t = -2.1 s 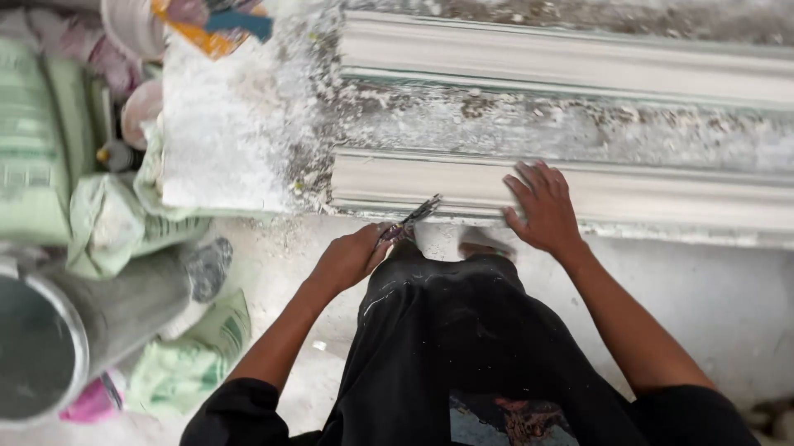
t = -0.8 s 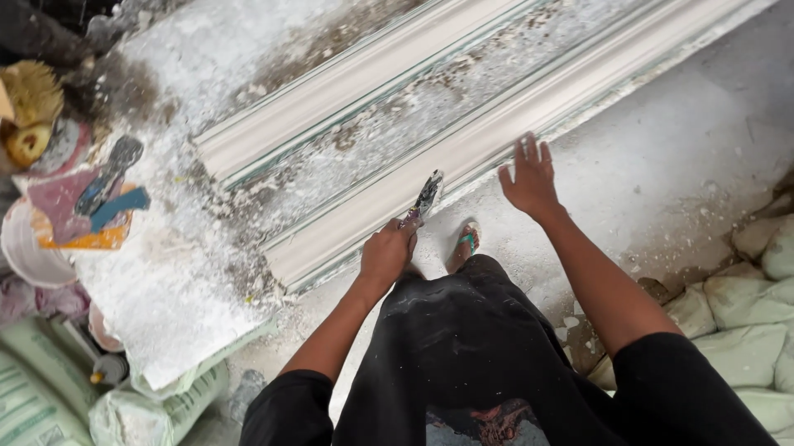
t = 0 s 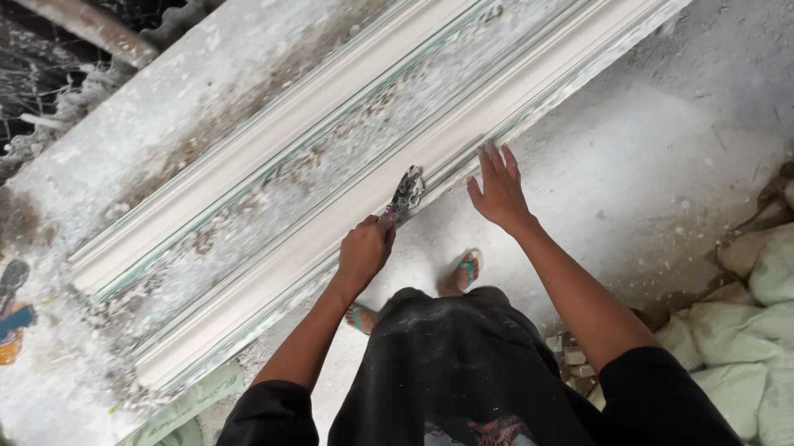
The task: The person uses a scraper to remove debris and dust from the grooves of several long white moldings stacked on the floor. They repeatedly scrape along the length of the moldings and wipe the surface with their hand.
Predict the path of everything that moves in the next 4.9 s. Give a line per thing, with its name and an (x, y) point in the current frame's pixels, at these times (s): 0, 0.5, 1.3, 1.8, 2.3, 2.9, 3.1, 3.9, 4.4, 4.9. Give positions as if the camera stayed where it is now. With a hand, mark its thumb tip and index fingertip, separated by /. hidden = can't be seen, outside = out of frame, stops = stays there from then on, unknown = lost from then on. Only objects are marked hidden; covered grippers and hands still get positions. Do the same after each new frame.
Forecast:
metal scraper with purple handle: (401, 202) (513, 112) outside outside outside outside outside outside outside outside
left hand: (392, 227)/(395, 218) (507, 136)/(505, 134) (726, 11)/(719, 19) outside outside outside outside outside outside outside
right hand: (471, 179)/(482, 147) (560, 120)/(570, 89) (752, 9)/outside outside outside outside outside outside outside outside

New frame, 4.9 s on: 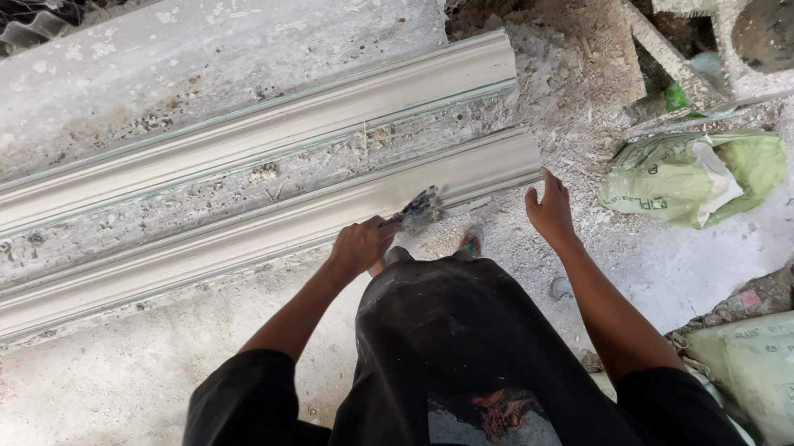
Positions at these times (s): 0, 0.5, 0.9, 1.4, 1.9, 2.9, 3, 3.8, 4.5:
metal scraper with purple handle: (411, 209) (443, 202) (486, 195) (557, 167) (488, 135) (406, 140) (390, 164) outside outside
left hand: (392, 237)/(400, 227) (427, 230)/(431, 221) (468, 217)/(475, 211) (534, 187)/(546, 181) (470, 144)/(473, 139) (398, 148)/(390, 153) (383, 187)/(376, 183) outside outside
right hand: (530, 191)/(544, 168) (532, 192)/(546, 170) (536, 194)/(550, 173) (561, 214)/(577, 198) (594, 268)/(603, 261) (580, 232)/(582, 221) (567, 240)/(568, 229) (296, 355)/(308, 347) outside

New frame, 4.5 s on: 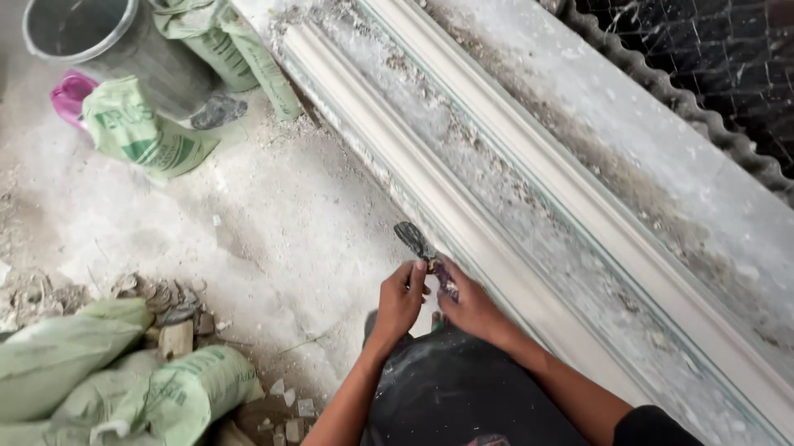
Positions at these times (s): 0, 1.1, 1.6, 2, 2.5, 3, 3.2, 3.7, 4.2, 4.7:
metal scraper with purple handle: (424, 253) (461, 22) outside outside outside outside outside (465, 1) (475, 19) outside
left hand: (424, 265)/(429, 270) (446, 22)/(449, 22) (427, 9)/(430, 8) outside outside outside outside outside outside outside
right hand: (440, 295)/(443, 259) (465, 31)/(472, 27) outside outside outside outside/(431, 0) outside/(463, 10) outside/(469, 13) (475, 12)/(484, 32) outside

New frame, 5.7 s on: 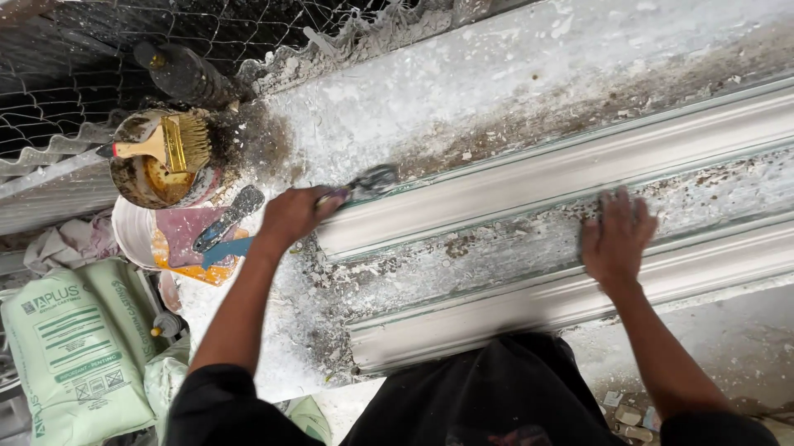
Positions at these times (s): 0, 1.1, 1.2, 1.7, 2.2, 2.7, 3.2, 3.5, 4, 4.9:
metal scraper with purple handle: (354, 190) (383, 197) (366, 200) (483, 158) (545, 135) (413, 154) (609, 127) (499, 164) (596, 144) (551, 133)
left hand: (341, 201)/(337, 195) (358, 209)/(380, 191) (329, 211)/(358, 191) (471, 164)/(464, 162) (535, 140)/(519, 149) (402, 164)/(390, 155) (619, 126)/(587, 132) (484, 180)/(493, 157) (569, 152)/(600, 139) (568, 139)/(530, 135)
right hand: (591, 220)/(604, 192) (581, 214)/(596, 183) (576, 214)/(596, 183) (573, 212)/(590, 182) (571, 214)/(589, 185) (574, 208)/(598, 175) (777, 170)/outside outside outside outside

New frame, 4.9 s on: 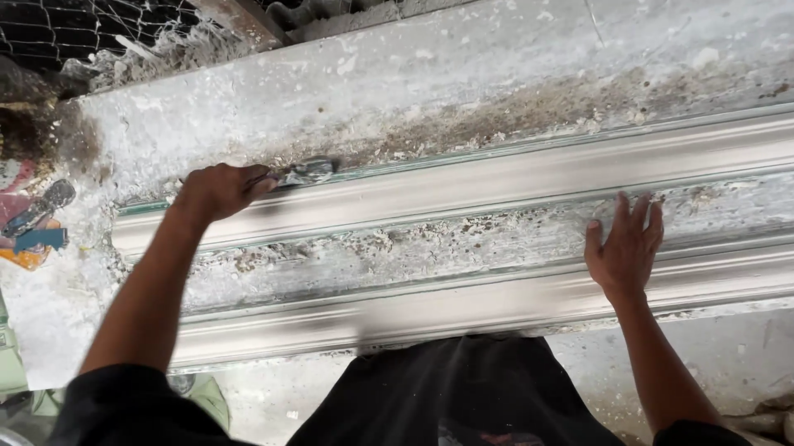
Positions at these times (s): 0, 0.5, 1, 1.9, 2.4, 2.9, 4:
metal scraper with purple handle: (288, 176) (524, 146) (413, 161) (406, 183) outside (455, 164) (695, 141)
left hand: (287, 184)/(282, 176) (515, 157)/(497, 164) (406, 175)/(387, 166) (368, 199)/(391, 177) (774, 122)/(761, 123) (453, 172)/(434, 164) (677, 149)/(652, 157)
right hand: (595, 223)/(624, 194) (595, 225)/(618, 195) (596, 225)/(631, 197) (584, 222)/(614, 191) (640, 244)/(658, 210) outside outside

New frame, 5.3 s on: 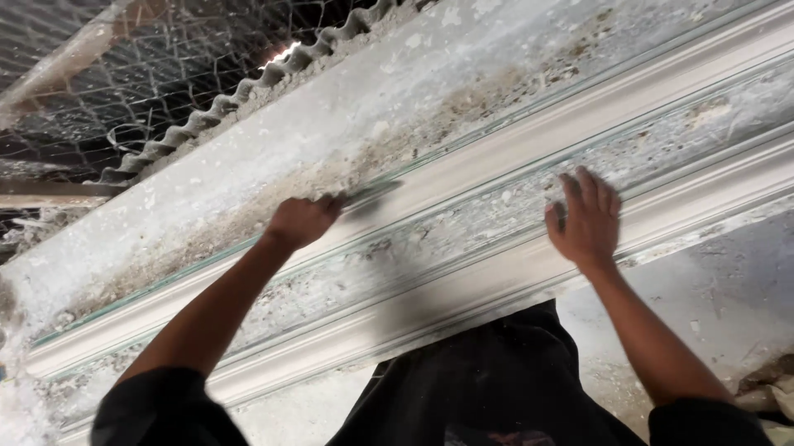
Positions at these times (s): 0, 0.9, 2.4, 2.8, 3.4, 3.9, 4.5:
metal scraper with purple handle: (356, 197) (489, 166) (526, 171) (734, 89) (661, 131) (675, 112) outside
left hand: (332, 214)/(342, 194) (485, 172)/(469, 166) (505, 187)/(512, 169) (703, 104)/(692, 108) (645, 144)/(650, 126) (671, 124)/(643, 124) (793, 77)/(758, 84)
right hand: (551, 206)/(563, 177) (783, 162)/outside (789, 167)/outside (784, 163)/(792, 140) outside outside outside

